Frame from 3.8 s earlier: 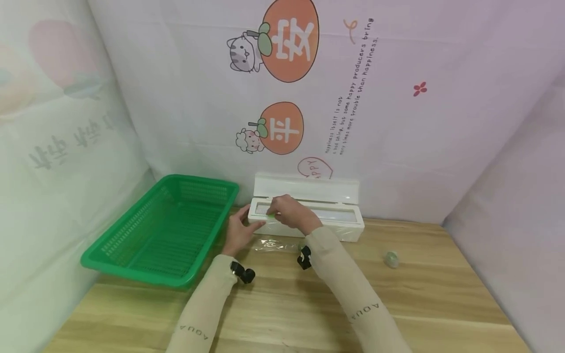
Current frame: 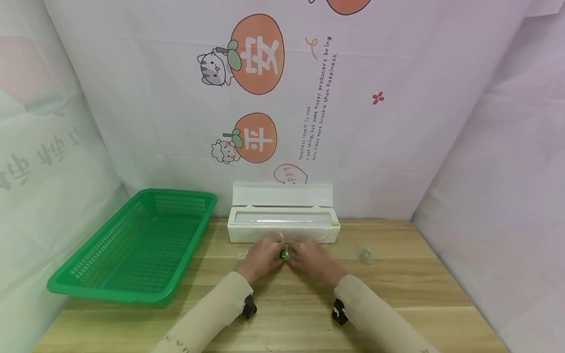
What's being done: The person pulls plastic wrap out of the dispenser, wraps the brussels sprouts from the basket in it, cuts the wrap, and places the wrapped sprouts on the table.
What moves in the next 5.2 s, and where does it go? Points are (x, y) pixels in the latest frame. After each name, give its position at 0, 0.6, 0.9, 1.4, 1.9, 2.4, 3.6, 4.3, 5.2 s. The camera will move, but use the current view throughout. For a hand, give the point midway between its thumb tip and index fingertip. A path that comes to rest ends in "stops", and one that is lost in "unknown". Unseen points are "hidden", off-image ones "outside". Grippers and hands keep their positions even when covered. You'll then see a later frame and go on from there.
green brussels sprout: (285, 254) (287, 257) (288, 251) (287, 270) (286, 283) (286, 281) (286, 273) (285, 268) (284, 262)
sheet of clear plastic wrap: (285, 246) (285, 247) (286, 245) (287, 260) (284, 270) (285, 271) (286, 269) (283, 266) (284, 261)
left hand: (288, 257) (292, 258) (291, 254) (293, 275) (289, 287) (289, 283) (290, 275) (291, 271) (289, 261)
right hand: (295, 256) (296, 259) (296, 254) (297, 275) (294, 286) (291, 284) (294, 274) (292, 272) (292, 266)

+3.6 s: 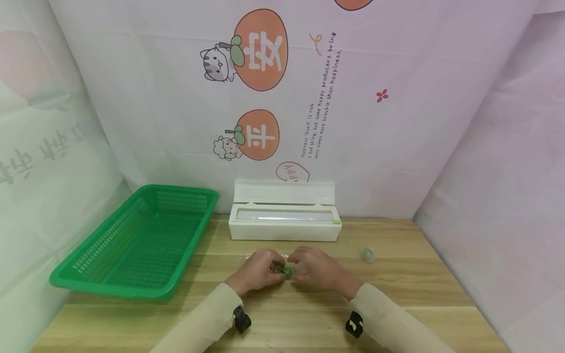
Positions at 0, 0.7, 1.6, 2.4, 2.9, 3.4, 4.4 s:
green brussels sprout: (287, 271) (286, 266) (285, 260) (286, 256) (284, 259) (283, 255) (272, 255)
sheet of clear plastic wrap: (287, 267) (285, 264) (285, 259) (287, 255) (286, 257) (283, 253) (289, 254)
left hand: (291, 273) (292, 269) (291, 259) (290, 257) (291, 257) (291, 256) (280, 259)
right hand: (295, 271) (293, 270) (293, 264) (294, 257) (292, 262) (292, 255) (317, 253)

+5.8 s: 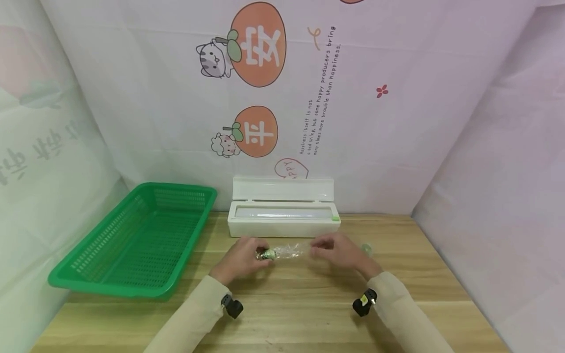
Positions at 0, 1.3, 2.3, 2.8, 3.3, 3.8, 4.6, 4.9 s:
green brussels sprout: (268, 254) (268, 254) (273, 248) (279, 240) (285, 238) (283, 241) (287, 247) (298, 245)
sheet of clear plastic wrap: (285, 252) (288, 251) (284, 247) (283, 242) (287, 240) (285, 242) stops
left hand: (277, 259) (275, 258) (279, 249) (286, 243) (292, 241) (291, 244) (291, 248) (269, 239)
right hand: (315, 249) (315, 241) (314, 243) (299, 245) (284, 246) (285, 249) (295, 246) (306, 244)

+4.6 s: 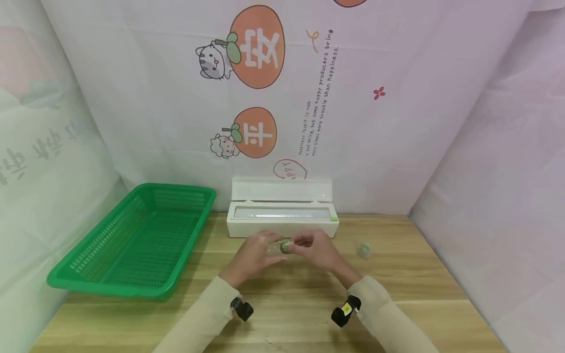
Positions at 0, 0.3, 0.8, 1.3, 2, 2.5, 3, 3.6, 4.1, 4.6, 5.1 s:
green brussels sprout: (286, 247) (297, 245) (303, 244) (303, 243) (289, 242) (286, 242) (296, 238) (287, 242) (280, 238) (273, 241) (270, 240)
sheet of clear plastic wrap: (281, 248) (284, 246) (284, 245) (283, 244) (285, 243) (286, 243) (296, 239) (288, 242) (283, 238) (285, 241) (279, 239)
left hand: (290, 248) (268, 239) (265, 244) (266, 244) (291, 245) (307, 246) (289, 238) (294, 244) (286, 241) (279, 244) (275, 244)
right hand: (294, 246) (304, 244) (311, 244) (311, 242) (299, 241) (296, 241) (304, 237) (299, 239) (305, 240) (306, 239) (302, 235)

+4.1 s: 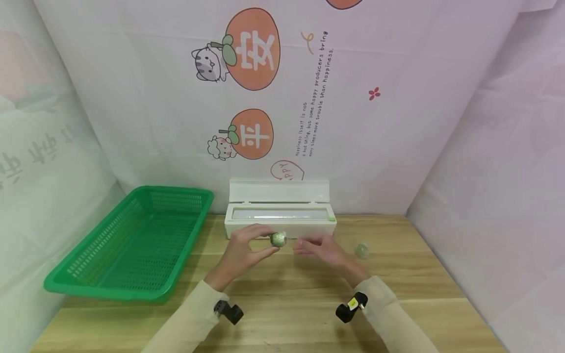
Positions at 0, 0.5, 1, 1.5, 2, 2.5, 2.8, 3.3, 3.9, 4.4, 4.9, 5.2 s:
green brussels sprout: (277, 239) (271, 242) (267, 241) (271, 243) (271, 242) (275, 245) (277, 247) (280, 246) (279, 248) (285, 252) (306, 257) (327, 259)
sheet of clear plastic wrap: (281, 239) (283, 241) (277, 240) (273, 243) (271, 242) (275, 245) (277, 247) (280, 246) (279, 248) (285, 252) (306, 257) (327, 259)
left hand: (284, 241) (276, 245) (273, 244) (277, 245) (283, 247) (280, 248) (284, 250) (285, 248) (284, 250) (287, 251) (310, 259) (331, 261)
right hand: (303, 241) (304, 239) (300, 236) (283, 243) (276, 250) (290, 245) (285, 249) (287, 249) (288, 250) (290, 254) (312, 259) (333, 260)

